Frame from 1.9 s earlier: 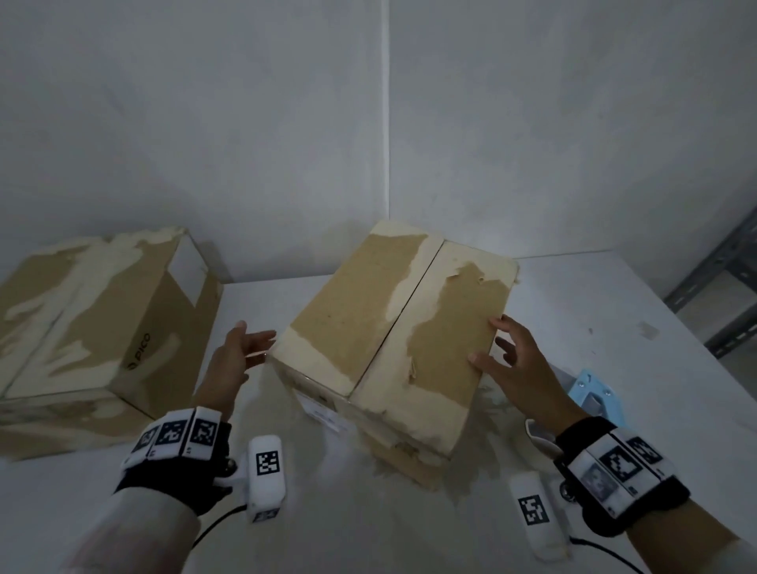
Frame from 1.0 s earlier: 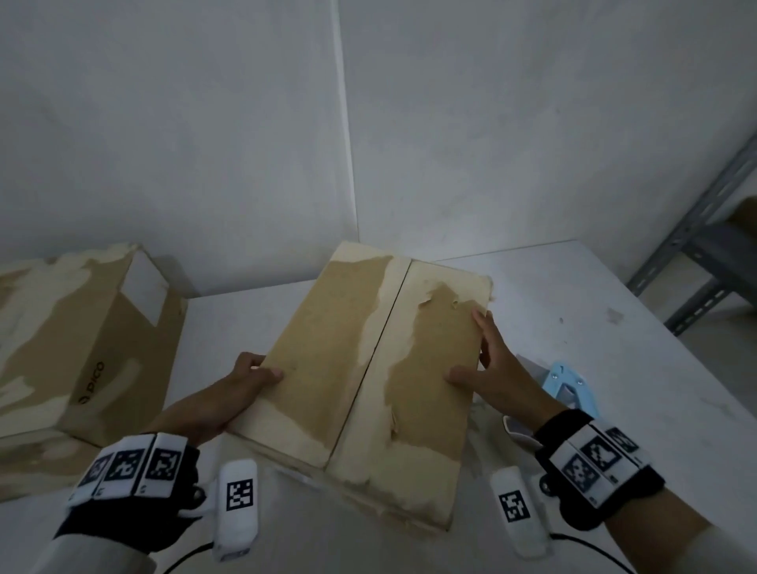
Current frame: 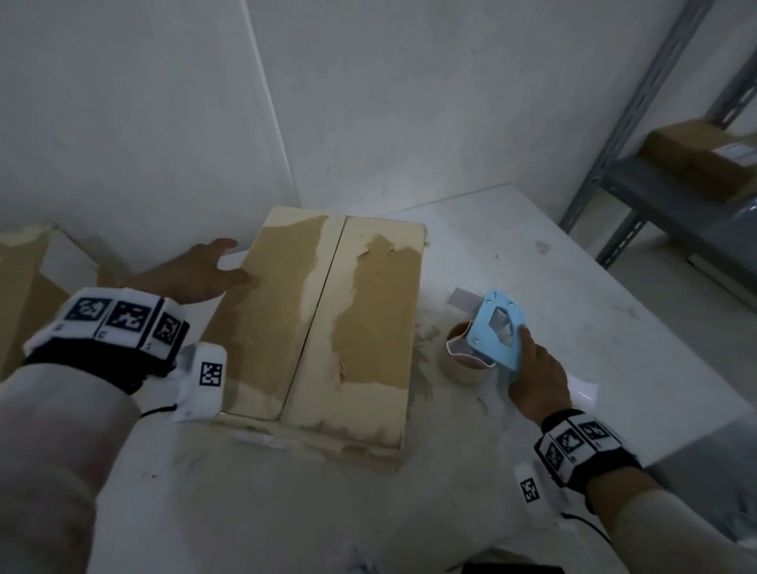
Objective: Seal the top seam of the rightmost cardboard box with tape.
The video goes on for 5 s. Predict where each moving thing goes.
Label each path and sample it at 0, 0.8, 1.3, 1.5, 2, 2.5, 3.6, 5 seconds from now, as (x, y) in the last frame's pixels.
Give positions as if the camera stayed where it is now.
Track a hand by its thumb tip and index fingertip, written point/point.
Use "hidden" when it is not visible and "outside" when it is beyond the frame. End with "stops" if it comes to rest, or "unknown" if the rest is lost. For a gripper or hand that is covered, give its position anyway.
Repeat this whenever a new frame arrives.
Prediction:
blue tape dispenser with tape roll: (493, 340) (460, 209) (366, 107) (356, 98) (370, 109) (354, 115) (345, 124) (370, 173)
left hand: (252, 273)/(232, 240) (302, 233)/(298, 210) (274, 139)/(311, 184) (274, 136)/(309, 167) (289, 155)/(305, 160) (301, 181)/(304, 175) (281, 174)/(278, 173) (257, 217)/(256, 224)
right hand: (510, 378)/(522, 330) (465, 248)/(485, 219) (392, 170)/(400, 158) (373, 161)/(382, 155) (381, 166)/(383, 155) (371, 173)/(380, 148) (362, 173)/(372, 148) (390, 206)/(399, 175)

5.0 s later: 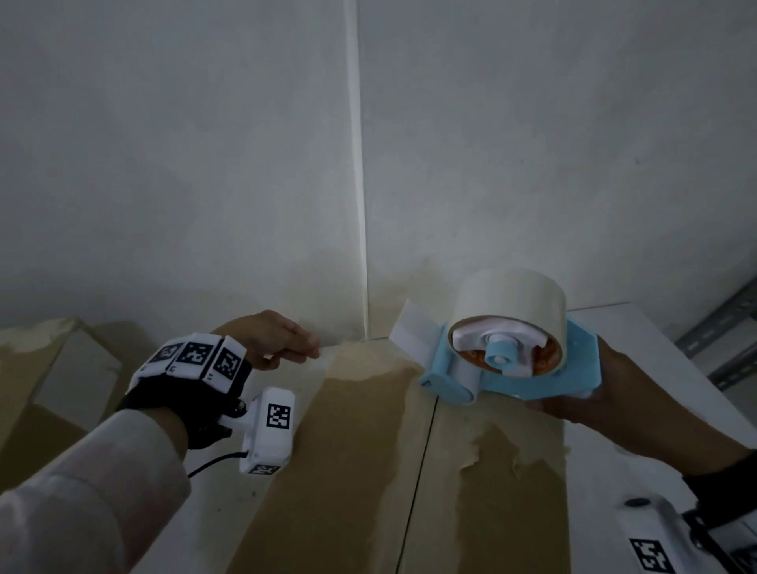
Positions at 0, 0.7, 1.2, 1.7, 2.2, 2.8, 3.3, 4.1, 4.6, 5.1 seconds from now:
blue tape dispenser with tape roll: (503, 349) (514, 345) (502, 343) (499, 343) (493, 344) (510, 352) (686, 417) (698, 443) (657, 433) (658, 450)
left hand: (318, 343)/(316, 350) (320, 387)/(328, 381) (357, 359)/(352, 381) (367, 361)/(350, 333) (440, 423)/(396, 356) (454, 448)/(402, 356) (497, 472)/(407, 359) (450, 444)/(404, 355) outside/(557, 427) outside/(552, 427)
right hand: (527, 404)/(539, 345) (534, 405)/(529, 361) (529, 391)/(523, 350) (537, 402)/(519, 336) (530, 402)/(527, 342) (551, 413)/(549, 350) outside/(694, 401) outside/(697, 442) (679, 511)/(676, 453) (681, 516)/(699, 470)

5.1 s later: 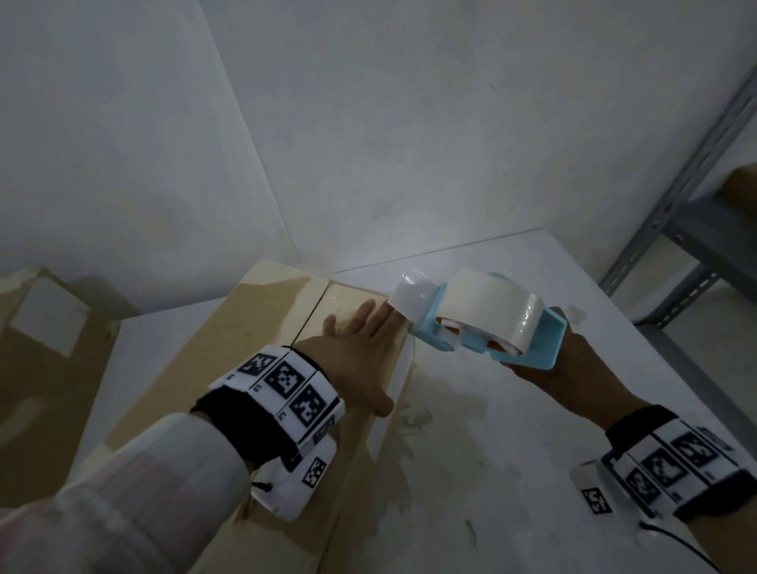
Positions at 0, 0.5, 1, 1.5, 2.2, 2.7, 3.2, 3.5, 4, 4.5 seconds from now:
blue tape dispenser with tape roll: (487, 320) (562, 363) (500, 373) (499, 375) (519, 366) stops
left hand: (388, 412)/(403, 309) (384, 412)/(398, 308) (389, 410)/(406, 308) (402, 354)/(396, 310) (350, 350)/(348, 286) (295, 284)/(298, 268) (297, 277)/(295, 271) (293, 282)/(279, 266) (296, 277)/(288, 257) (294, 277)/(298, 263)
right hand: (494, 362)/(518, 331) (585, 409)/(603, 377) (519, 429)/(536, 383) (523, 394)/(526, 366) (373, 325)/(414, 301) (341, 301)/(337, 277) (345, 296)/(368, 295) (362, 296)/(399, 296) (364, 294)/(388, 304) (364, 295)/(370, 290)

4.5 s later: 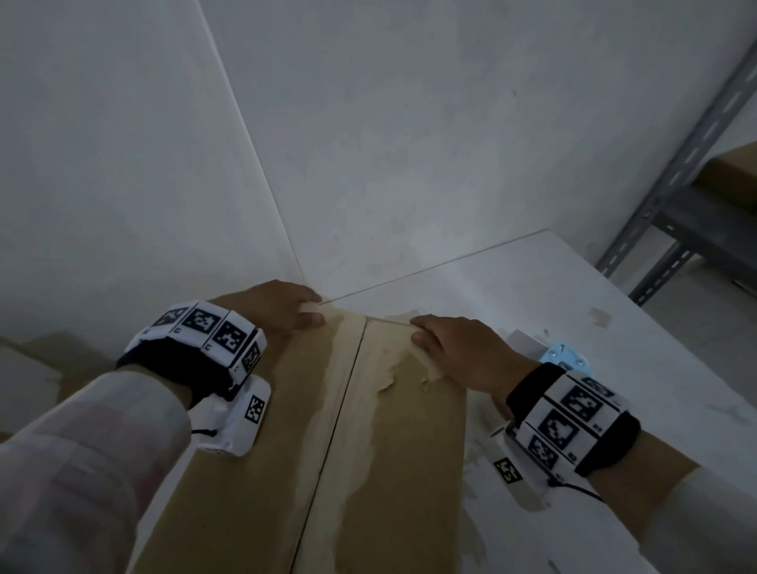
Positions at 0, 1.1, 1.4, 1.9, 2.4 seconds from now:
cardboard box with torn surface: (322, 450) (334, 468) (332, 483) (294, 470) (234, 445)
left hand: (323, 317)/(320, 297) (279, 455)/(236, 374) (268, 448)/(227, 376) outside/(292, 516) (264, 557)/(244, 521)
right hand: (412, 332)/(410, 321) (406, 357)/(426, 320) outside/(397, 456) (374, 505)/(373, 413) (304, 509)/(327, 415)

